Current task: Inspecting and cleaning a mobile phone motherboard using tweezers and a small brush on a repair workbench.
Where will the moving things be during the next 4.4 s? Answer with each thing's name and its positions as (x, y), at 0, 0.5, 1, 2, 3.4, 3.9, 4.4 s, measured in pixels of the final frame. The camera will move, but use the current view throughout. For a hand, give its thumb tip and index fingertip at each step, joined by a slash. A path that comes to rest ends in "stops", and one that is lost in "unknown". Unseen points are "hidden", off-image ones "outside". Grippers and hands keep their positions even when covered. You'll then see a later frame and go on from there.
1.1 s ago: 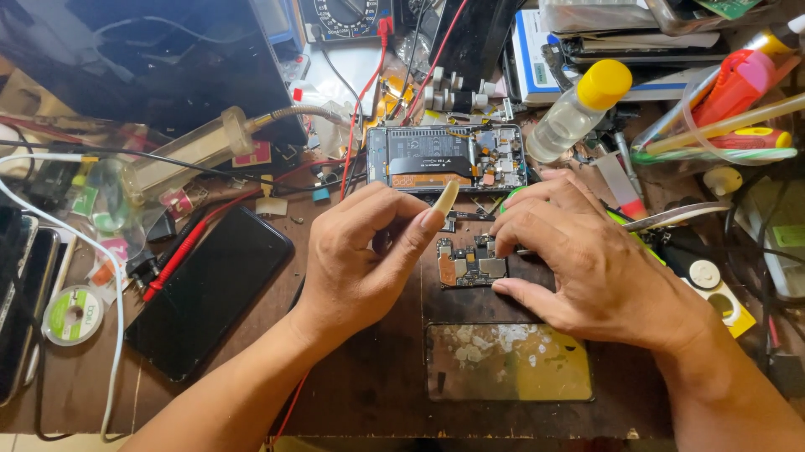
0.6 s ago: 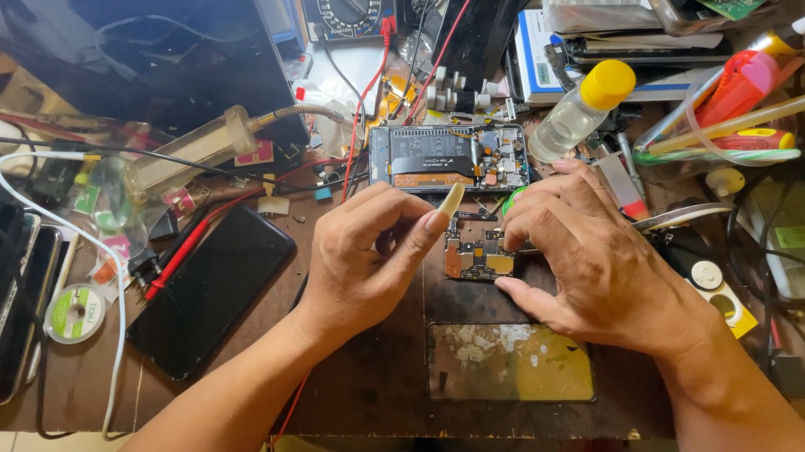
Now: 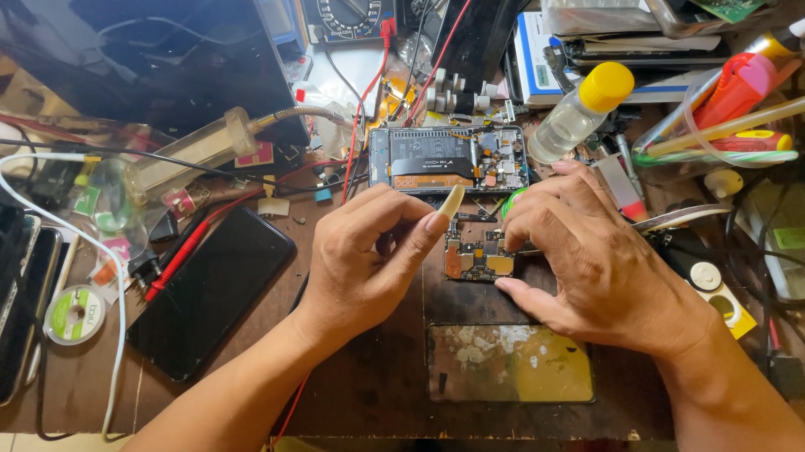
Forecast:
left hand: (440, 218)/(430, 236) (440, 216)/(431, 235) (428, 213)/(425, 228) (243, 120)/(282, 139) (292, 134)/(323, 166) (313, 119)/(339, 147) (354, 259)/(330, 204)
right hand: (504, 284)/(514, 242) (503, 282)/(514, 243) (503, 287)/(511, 242) (520, 241)/(551, 229) (582, 194)/(596, 197) (563, 207)/(570, 213) (556, 219)/(570, 221)

